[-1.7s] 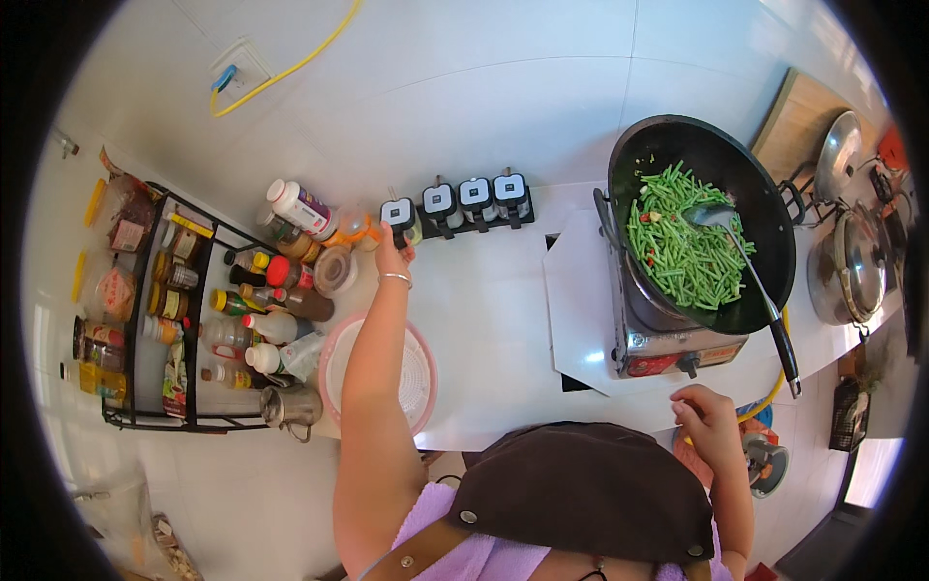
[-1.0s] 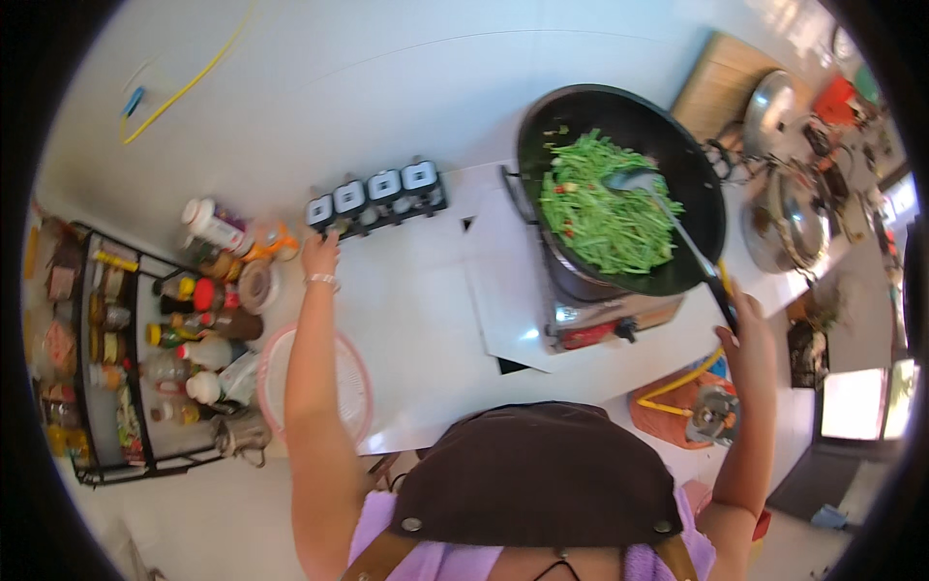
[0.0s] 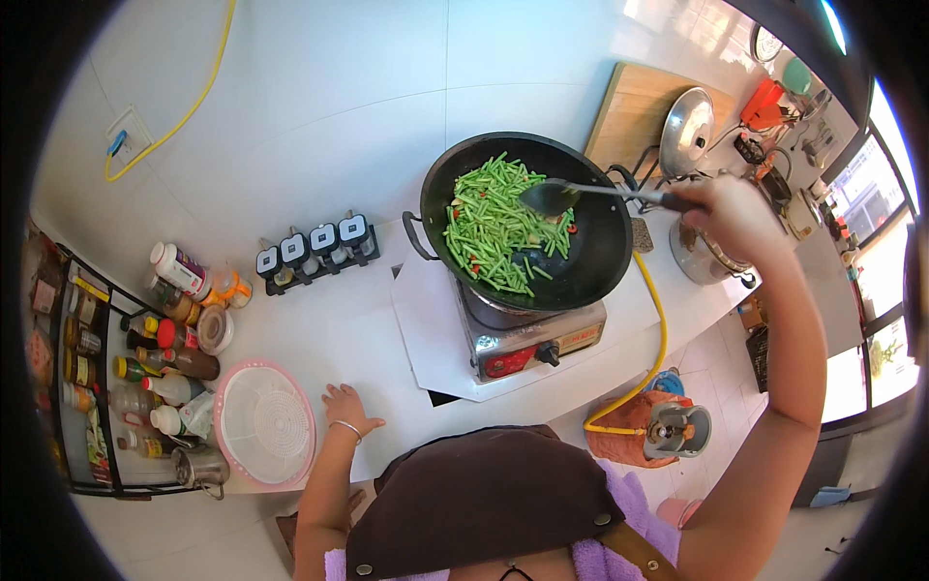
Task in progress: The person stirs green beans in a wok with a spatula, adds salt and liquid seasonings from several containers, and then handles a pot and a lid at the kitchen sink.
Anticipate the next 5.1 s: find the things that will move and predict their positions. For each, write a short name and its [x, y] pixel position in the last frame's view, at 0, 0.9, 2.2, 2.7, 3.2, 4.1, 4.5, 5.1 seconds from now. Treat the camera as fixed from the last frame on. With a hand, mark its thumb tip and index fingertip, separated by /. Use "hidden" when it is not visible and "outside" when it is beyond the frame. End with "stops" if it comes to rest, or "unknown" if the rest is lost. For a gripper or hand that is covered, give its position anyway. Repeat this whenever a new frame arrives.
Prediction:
metal spatula with black handle: [610, 192] [537, 168] [507, 165] [689, 226] [599, 203] [541, 160] [629, 218] [610, 222]
cut green beans: [501, 221] [519, 249] [518, 231] [546, 243] [504, 228] [516, 248] [529, 257] [521, 230]
right hand: [691, 216]/[678, 196] [622, 162]/[589, 141] [597, 152]/[561, 156] [771, 244]/[749, 225] [680, 212]/[655, 194] [624, 160]/[609, 147] [725, 228]/[698, 200] [686, 249]/[670, 223]

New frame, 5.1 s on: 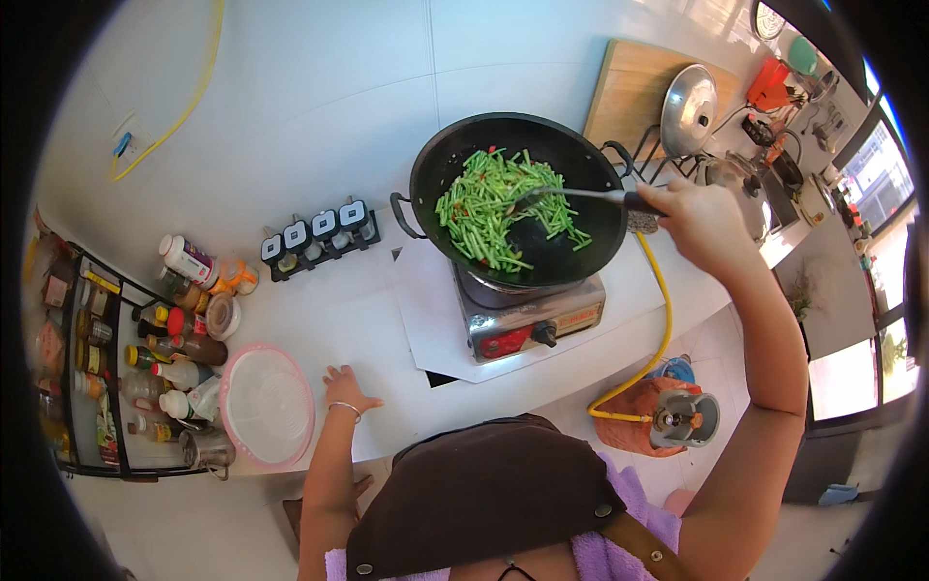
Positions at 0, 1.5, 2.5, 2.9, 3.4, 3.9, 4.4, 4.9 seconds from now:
metal spatula with black handle: [588, 193] [573, 238] stops
slim soy sauce bottle with gold flip cap: [154, 430] [154, 430] [169, 443] [163, 458] [142, 464] [298, 403] [356, 393] [391, 399]
left hand: [378, 406]/[340, 370] [183, 444]/[175, 454] [151, 438]/[149, 444] [148, 444]/[146, 449] [148, 457]/[128, 456] [297, 399]/[227, 346] [395, 415]/[340, 334] [407, 425]/[401, 382]
right hand: [669, 216]/[649, 190] [552, 375]/[536, 342] [508, 406]/[503, 380] [523, 412]/[505, 381] [495, 402]/[476, 371] [327, 397]/[300, 368] [374, 371]/[366, 340] [409, 363]/[425, 354]

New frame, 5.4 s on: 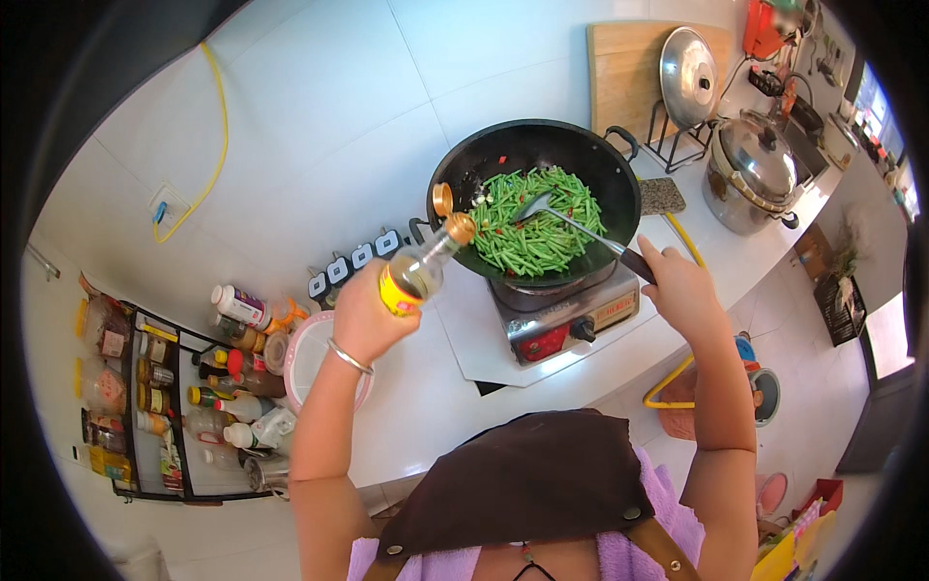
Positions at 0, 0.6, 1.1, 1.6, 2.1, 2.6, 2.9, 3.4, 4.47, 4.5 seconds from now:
metal spatula with black handle: [592, 235] [628, 230] [633, 242] [629, 246] [630, 245] [600, 227] [579, 227] stops
slim soy sauce bottle with gold flip cap: [411, 277] [428, 205] [444, 193] [449, 190] [448, 191] [418, 218] [438, 335] [377, 421] [213, 479] [212, 477]
left hand: [416, 308]/[392, 281] [411, 239]/[395, 212] [421, 228]/[410, 199] [423, 226]/[413, 196] [425, 226]/[413, 198] [434, 257]/[423, 224] [450, 386]/[456, 335] [421, 448]/[425, 409] [227, 474]/[214, 484] [228, 474]/[215, 485]
right hand: [644, 282]/[642, 242] [685, 305]/[687, 266] [686, 317]/[689, 279] [680, 319]/[684, 281] [678, 315]/[682, 277] [648, 297]/[652, 255] [575, 300]/[581, 240] [415, 384]/[388, 338] [454, 401]/[434, 380] [456, 402]/[437, 381]

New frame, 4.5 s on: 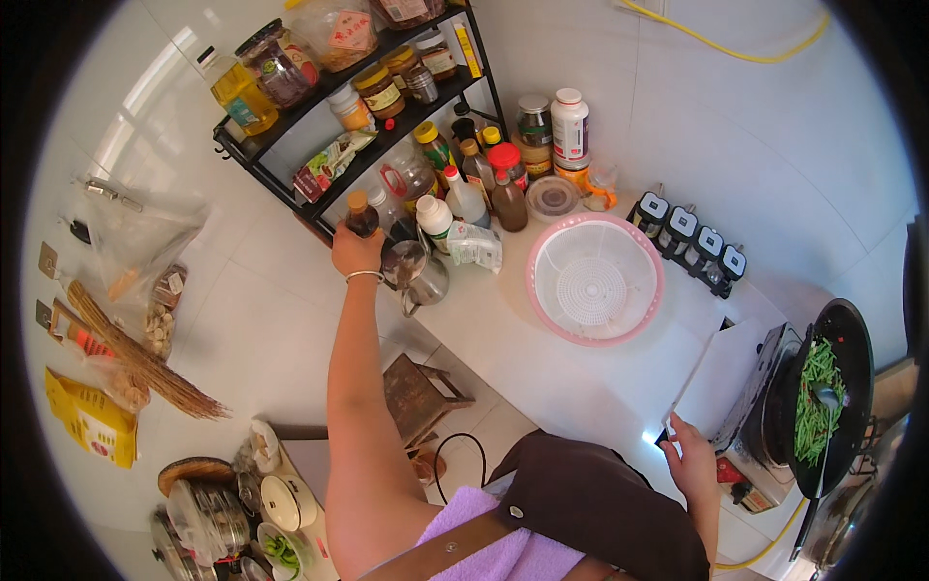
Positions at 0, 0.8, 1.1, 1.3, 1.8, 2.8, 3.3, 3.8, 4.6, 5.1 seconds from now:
glass bottle with white cap: [392, 215] [392, 215] [392, 215] [392, 215] [387, 202] [372, 208] [370, 221] hidden hidden [374, 233]
large soy sauce jug with red handle: [408, 179] [408, 179] [408, 179] [408, 179] [408, 179] [408, 179] [408, 179] [411, 177] [404, 178] [565, 267]
gold jug cap: hidden hidden hidden hidden hidden hidden hidden hidden [405, 171] [587, 235]
left hand: [378, 230]/[351, 224] [374, 226]/[356, 243] [380, 235]/[366, 240] [378, 220]/[372, 232] [404, 208]/[365, 198] [392, 217]/[361, 201] [384, 231]/[354, 220] [390, 158]/[388, 171] [417, 199]/[401, 195] [549, 308]/[512, 290]
right hand: [664, 446]/[675, 417] [657, 465]/[666, 442] [654, 463]/[663, 440] [654, 462]/[663, 440] [653, 464]/[663, 442] [654, 471]/[663, 450] [651, 473]/[659, 452] [650, 472]/[660, 450] [650, 466]/[662, 446] [699, 420]/[716, 391]

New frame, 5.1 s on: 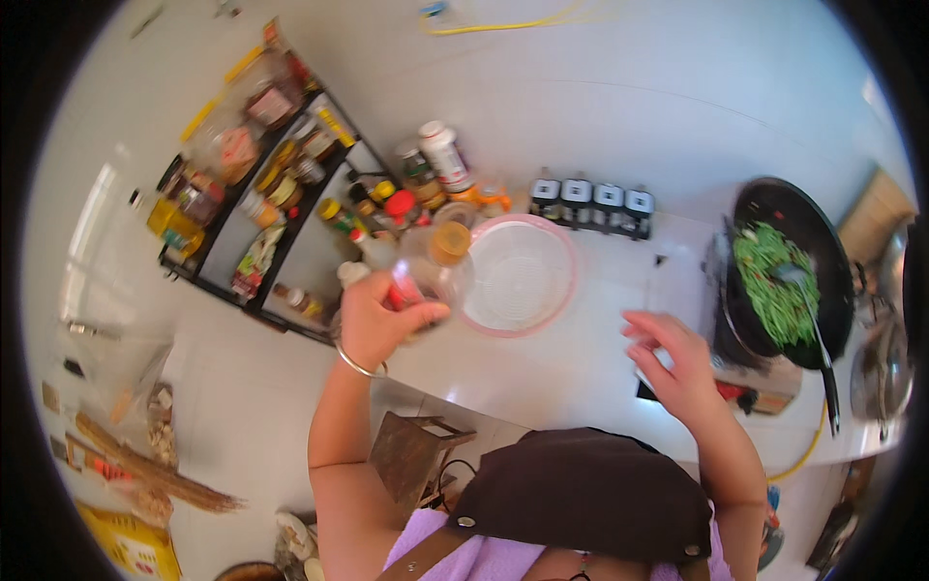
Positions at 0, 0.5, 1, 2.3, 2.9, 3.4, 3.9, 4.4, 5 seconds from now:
large soy sauce jug with red handle: [431, 272] [653, 388] [704, 349] [749, 249] [763, 242] [757, 208] [763, 279] [712, 366] [478, 318]
gold jug cap: [451, 240] [706, 381] [835, 384] [827, 398] [825, 395] [823, 393] [831, 335] [761, 318] [588, 308]
left hand: [443, 311]/[409, 309] [639, 415]/[618, 387] [731, 352]/[696, 313] [764, 278]/[746, 235] [774, 273]/[758, 229] [765, 252]/[750, 209] [771, 250]/[747, 223] [693, 346]/[674, 317] [537, 355]/[502, 329]
right hand: [631, 352]/[631, 318] [695, 387]/[714, 372] [820, 395]/[844, 373] [815, 410]/[836, 389] [814, 406]/[835, 385] [813, 404]/[833, 383] [827, 346]/[833, 324] [760, 336]/[765, 300] [588, 322]/[591, 296]

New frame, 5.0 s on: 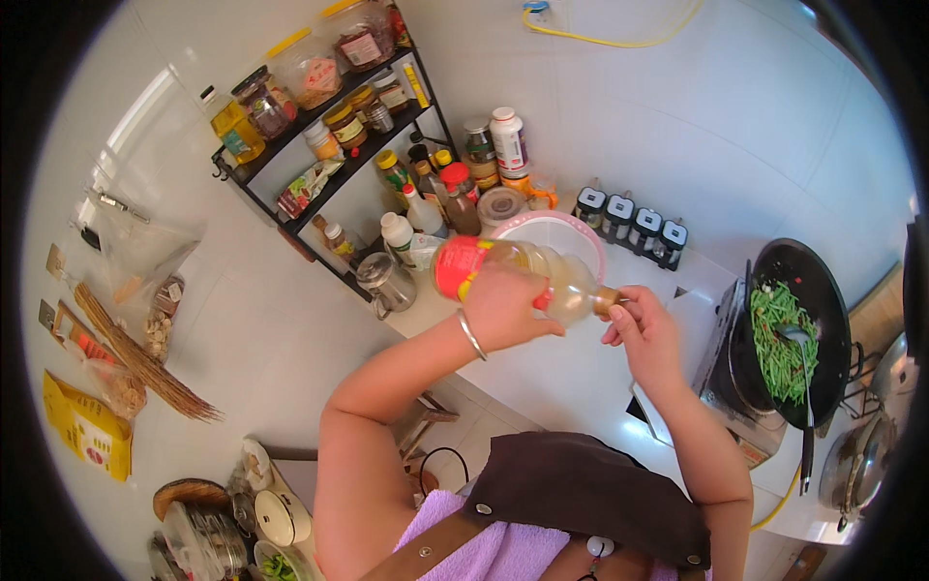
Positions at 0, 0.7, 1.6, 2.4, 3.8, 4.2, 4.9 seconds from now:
metal spatula with black handle: [809, 392] [809, 392] [809, 392] [851, 436] [829, 306] [879, 396] [842, 295]
large soy sauce jug with red handle: [520, 276] [376, 191] [368, 200] [395, 190] stops
gold jug cap: [611, 302] [397, 190] hidden hidden hidden hidden hidden
left hand: [555, 332]/[531, 301] [383, 215]/[365, 199] [359, 197]/[363, 195] [586, 381]/[589, 368] [584, 385]/[585, 347] stops
right hand: [609, 314]/[616, 293] [625, 343]/[630, 315] [816, 459]/[836, 439] [848, 509]/[864, 471] [866, 344]/[860, 315] unknown

